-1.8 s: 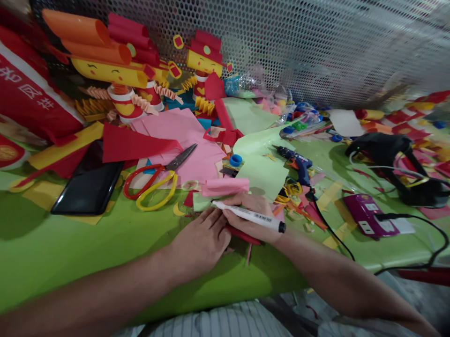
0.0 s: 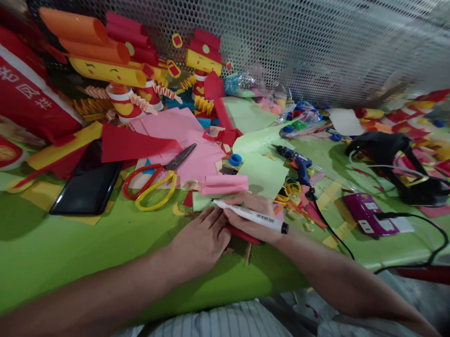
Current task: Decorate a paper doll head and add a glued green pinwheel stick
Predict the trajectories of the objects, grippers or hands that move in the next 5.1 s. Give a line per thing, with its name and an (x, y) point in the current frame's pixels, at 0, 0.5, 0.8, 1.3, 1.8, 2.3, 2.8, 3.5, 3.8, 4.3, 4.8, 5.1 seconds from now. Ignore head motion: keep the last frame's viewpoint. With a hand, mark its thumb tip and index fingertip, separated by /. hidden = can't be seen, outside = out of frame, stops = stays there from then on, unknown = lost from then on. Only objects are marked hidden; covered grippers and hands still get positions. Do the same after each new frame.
white marker with black cap: (252, 215) (263, 213) (298, 216) (284, 214) (280, 213) (279, 213) (278, 212) (278, 212) (280, 213) (281, 213) (304, 219) (303, 209)
right hand: (227, 208)/(224, 207) (239, 206)/(237, 205) (262, 206)/(259, 205) (253, 204)/(252, 204) (250, 204)/(250, 205) (250, 204)/(250, 205) (250, 204)/(250, 205) (250, 203)/(250, 205) (251, 204)/(251, 205) (252, 204)/(252, 204) (263, 207)/(263, 200) (264, 199)/(260, 190)

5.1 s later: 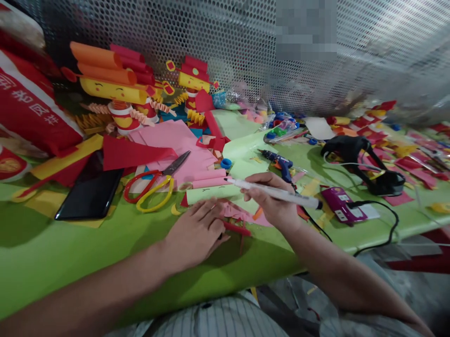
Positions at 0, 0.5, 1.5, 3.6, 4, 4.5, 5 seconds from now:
white marker with black cap: (274, 193) (256, 202) (243, 207) (184, 147) stops
red pen: (236, 228) (236, 228) hidden hidden (229, 223) (239, 220) (241, 220)
left hand: (225, 232)/(218, 223) (213, 211)/(200, 215) (210, 220)/(205, 217) (213, 275)/(226, 255) (215, 216)/(222, 207) (220, 228)/(217, 217) (221, 228)/(221, 219)
right hand: (248, 191)/(246, 185) (238, 203)/(238, 203) (220, 213)/(226, 215) (220, 226)/(225, 220) (232, 227)/(232, 224) (243, 223)/(236, 222) (243, 232)/(234, 222)

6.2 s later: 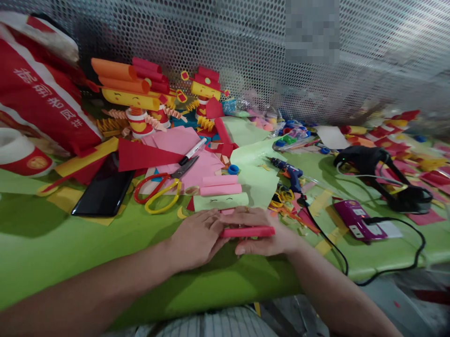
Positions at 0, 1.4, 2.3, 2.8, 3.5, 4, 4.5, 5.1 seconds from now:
red pen: (247, 232) (252, 199) (247, 202) (243, 187) (240, 195) (239, 195) (237, 195) (235, 195)
green and pink rolled paper doll head: (221, 194) (216, 185) (220, 183) (216, 179) (218, 180) stops
left hand: (228, 237)/(226, 225) (216, 221)/(212, 215) (219, 224)/(218, 220) (217, 217)/(211, 224) (212, 214)/(207, 223) (212, 213)/(211, 217) (213, 214)/(209, 220) (212, 214)/(212, 215)
right hand: (234, 252)/(219, 222) (238, 199)/(232, 188) (233, 199)/(231, 194) (229, 187)/(228, 186) (227, 195)/(225, 196) (228, 193)/(226, 194) (225, 194)/(223, 195) (223, 195)/(222, 198)

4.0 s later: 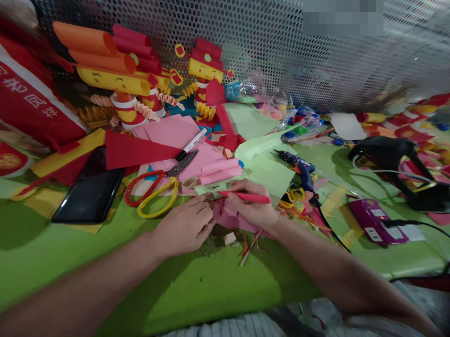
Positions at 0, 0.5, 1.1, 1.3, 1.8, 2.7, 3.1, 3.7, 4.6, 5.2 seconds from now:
red pen: (245, 197) (242, 197) (239, 197) (239, 197) (240, 197) (240, 197) (240, 198) (240, 198) (240, 197) (265, 186)
right hand: (232, 195)/(229, 196) (228, 195)/(226, 196) (226, 196)/(225, 200) (225, 196)/(224, 199) (227, 197)/(226, 200) (227, 196)/(226, 199) (227, 197)/(225, 200) (226, 196)/(224, 199) (227, 196)/(226, 199) (245, 184)/(247, 184)

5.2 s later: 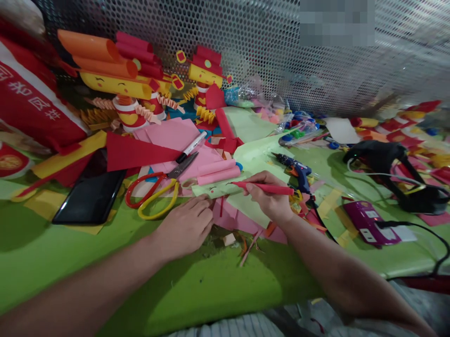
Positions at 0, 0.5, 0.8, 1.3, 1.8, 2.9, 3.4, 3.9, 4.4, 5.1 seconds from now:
red pen: (264, 188) (253, 190) (251, 192) (249, 194) (248, 196) stops
left hand: (212, 218)/(209, 220) (218, 224)/(220, 217) (220, 219)/(225, 207) stops
right hand: (245, 186)/(246, 186) (236, 187)/(237, 188) (236, 189)/(236, 191) (234, 192)/(233, 193) stops

